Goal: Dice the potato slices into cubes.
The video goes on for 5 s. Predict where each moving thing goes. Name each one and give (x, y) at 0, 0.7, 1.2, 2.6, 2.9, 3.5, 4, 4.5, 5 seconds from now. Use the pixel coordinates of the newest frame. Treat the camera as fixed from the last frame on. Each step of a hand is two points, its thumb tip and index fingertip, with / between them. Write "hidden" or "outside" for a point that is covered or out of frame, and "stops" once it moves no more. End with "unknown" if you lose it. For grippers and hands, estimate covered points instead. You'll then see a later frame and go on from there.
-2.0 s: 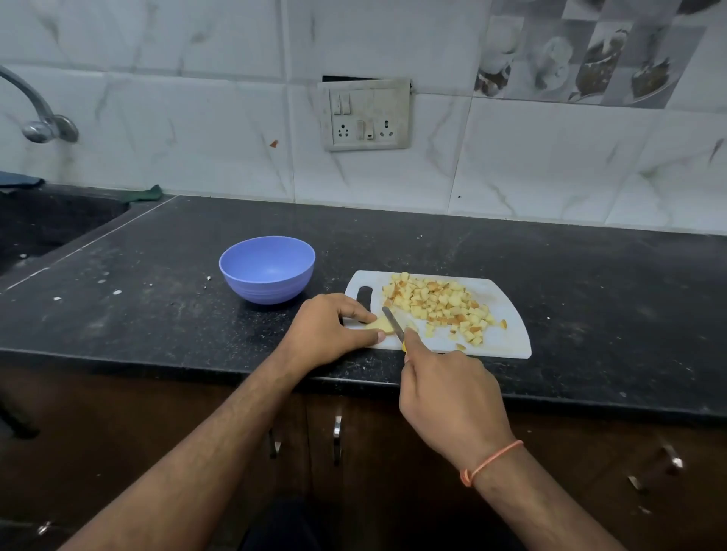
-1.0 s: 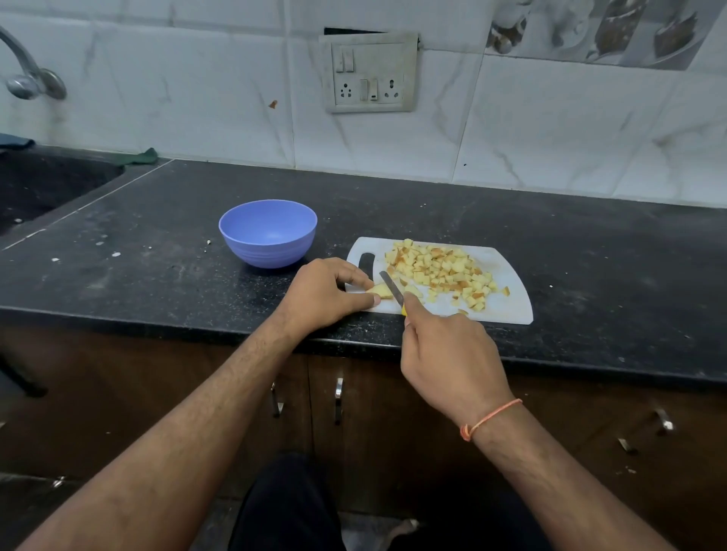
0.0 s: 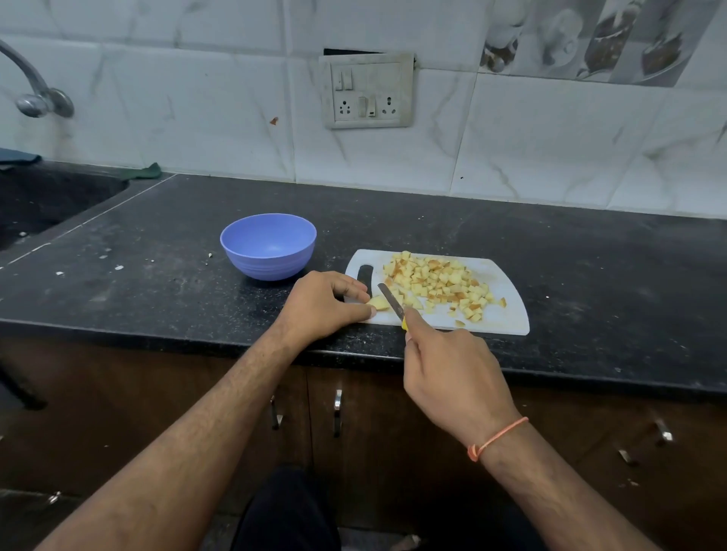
yellow-handled knife: (406, 323) (421, 340) (412, 326) (476, 268) (477, 273) (454, 296) (459, 291) (424, 322) (414, 332)
left hand: (376, 311)/(370, 300) (375, 311)/(370, 300) (376, 310)/(370, 299) (371, 307)/(376, 299) (373, 310)/(376, 305) (378, 312)/(385, 309) (380, 290)/(378, 299) (382, 303)/(376, 301) (379, 304)/(376, 304)
right hand: (407, 332)/(403, 295) (428, 354)/(415, 313) (416, 334)/(403, 303) (487, 280)/(478, 252) (488, 281)/(479, 257) (468, 296)/(453, 284) (472, 295)/(460, 279) (432, 335)/(423, 310) (419, 352)/(414, 327)

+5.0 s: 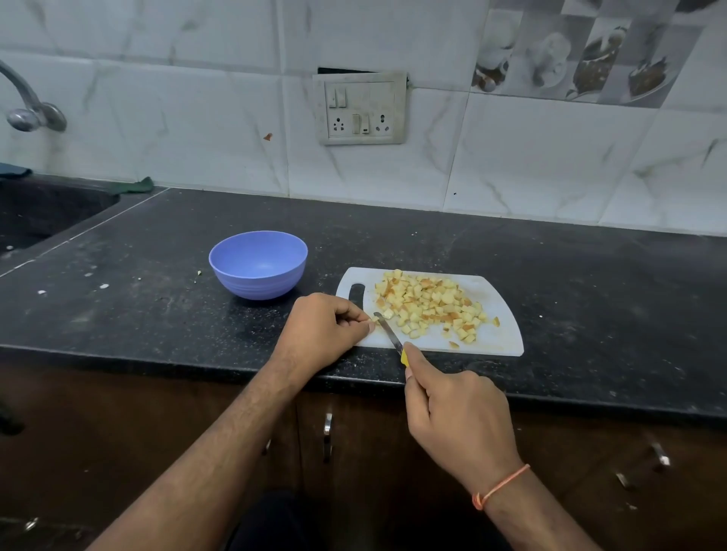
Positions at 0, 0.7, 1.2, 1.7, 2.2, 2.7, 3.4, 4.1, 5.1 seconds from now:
yellow-handled knife: (406, 356) (449, 321) (480, 290) (481, 291) (481, 293) (440, 332) (422, 349) (410, 353) (491, 291)
small potato strip: hidden hidden hidden (402, 269) (386, 292) (369, 318) (371, 324) (376, 326) hidden
left hand: (371, 325)/(368, 324) (372, 320)/(368, 322) (383, 286)/(389, 262) (397, 273)/(398, 279) (386, 311)/(374, 314) (367, 320)/(361, 325) (361, 322)/(365, 322) (371, 320)/(368, 325) (369, 293)/(380, 292)
right hand: (411, 377)/(405, 350) (456, 330)/(443, 305) (489, 298)/(480, 282) (490, 299)/(478, 284) (487, 300)/(476, 286) (446, 345)/(436, 317) (421, 354)/(413, 326) (411, 355)/(408, 320) (500, 296)/(491, 280)

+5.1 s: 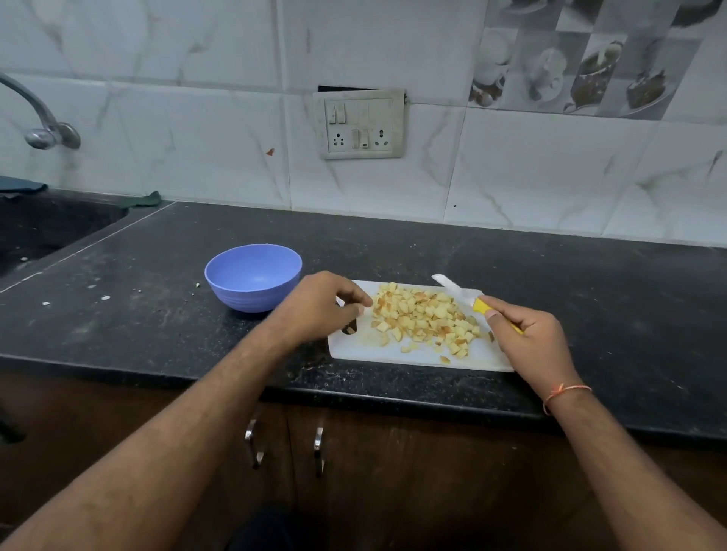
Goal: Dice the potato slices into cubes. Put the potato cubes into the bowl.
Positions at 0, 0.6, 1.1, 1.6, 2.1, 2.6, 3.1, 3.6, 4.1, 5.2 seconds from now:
yellow-handled knife: (480, 306) (485, 306) (486, 305) (514, 308) (520, 322) stops
white cutting board: (419, 326) (419, 326) (419, 326) (419, 326) (419, 326) (419, 326) (419, 326) (419, 326) (424, 322) (400, 272)
blue plastic bowl: (253, 277) (253, 277) (253, 277) (253, 277) (253, 277) (253, 277) (255, 277) (395, 308) stops
pile of potato cubes: (424, 318) (424, 318) (424, 318) (424, 318) (427, 318) (421, 317) (421, 317) (421, 317) (423, 314) (406, 263)
left hand: (361, 306)/(372, 306) (351, 325)/(349, 325) (395, 286)/(404, 291) (381, 288)/(361, 280) (415, 281)/(395, 283) (391, 267)/(382, 239) (229, 271)/(214, 242) (346, 323)/(332, 305) (336, 304)/(339, 305) (201, 243)/(196, 227)
right hand: (491, 310)/(483, 294) (494, 311)/(485, 296) (493, 310)/(484, 296) (525, 317)/(514, 318) (451, 307)/(458, 288) (455, 282)/(450, 269) (513, 328)/(518, 337) (509, 321)/(510, 327) (511, 318)/(512, 328) (485, 276)/(473, 279)

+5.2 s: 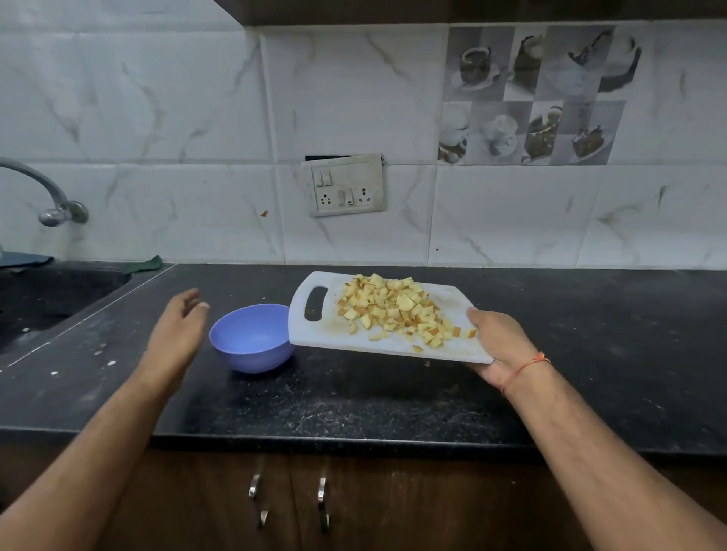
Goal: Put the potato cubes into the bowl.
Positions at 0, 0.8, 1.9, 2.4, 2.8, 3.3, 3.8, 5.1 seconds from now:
white cutting board: (389, 317) (392, 298) (363, 294) (365, 294) (364, 296) (368, 295) stops
pile of potato cubes: (393, 308) (396, 290) (366, 289) (357, 290) (346, 289) (354, 279) stops
left hand: (204, 305)/(200, 290) (296, 276)/(337, 291) (296, 277)/(318, 284) (299, 278)/(321, 284) stops
right hand: (465, 316)/(455, 318) (468, 297)/(455, 297) (412, 302)/(393, 292) (399, 299)/(364, 289) (367, 294)/(343, 287) (357, 321)/(356, 325) (389, 295)/(379, 281) (388, 292)/(358, 267)

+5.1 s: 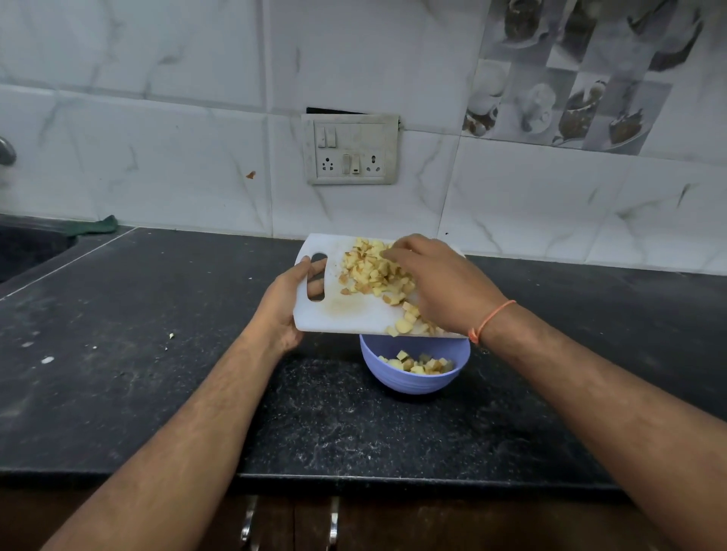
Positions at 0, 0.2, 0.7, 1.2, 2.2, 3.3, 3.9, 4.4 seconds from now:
pile of potato cubes: (379, 273) (379, 273) (392, 256) (386, 271) (383, 269) (379, 266) (389, 248) (378, 260)
right hand: (420, 286)/(383, 253) (424, 299)/(380, 290) (340, 284)/(336, 285) (422, 278)/(412, 275) (468, 322)/(430, 308) (437, 279)/(406, 258) (350, 286)/(347, 283) (410, 289)/(395, 282)

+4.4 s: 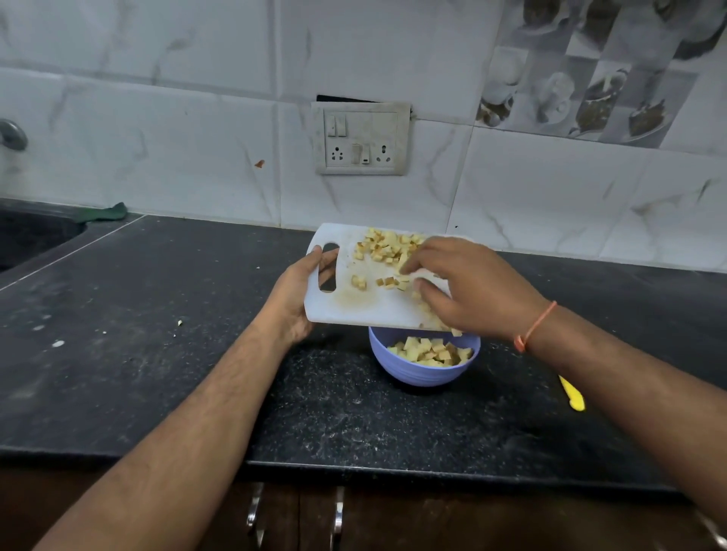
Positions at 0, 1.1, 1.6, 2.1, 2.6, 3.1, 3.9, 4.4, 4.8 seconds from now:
right hand: (421, 281)/(406, 273) (398, 306)/(385, 299) (341, 398)/(314, 380) (368, 382)/(340, 377) (452, 266)/(425, 248) (473, 308)/(434, 284) (348, 249)/(348, 243) (402, 318)/(397, 319) (427, 282)/(415, 280)

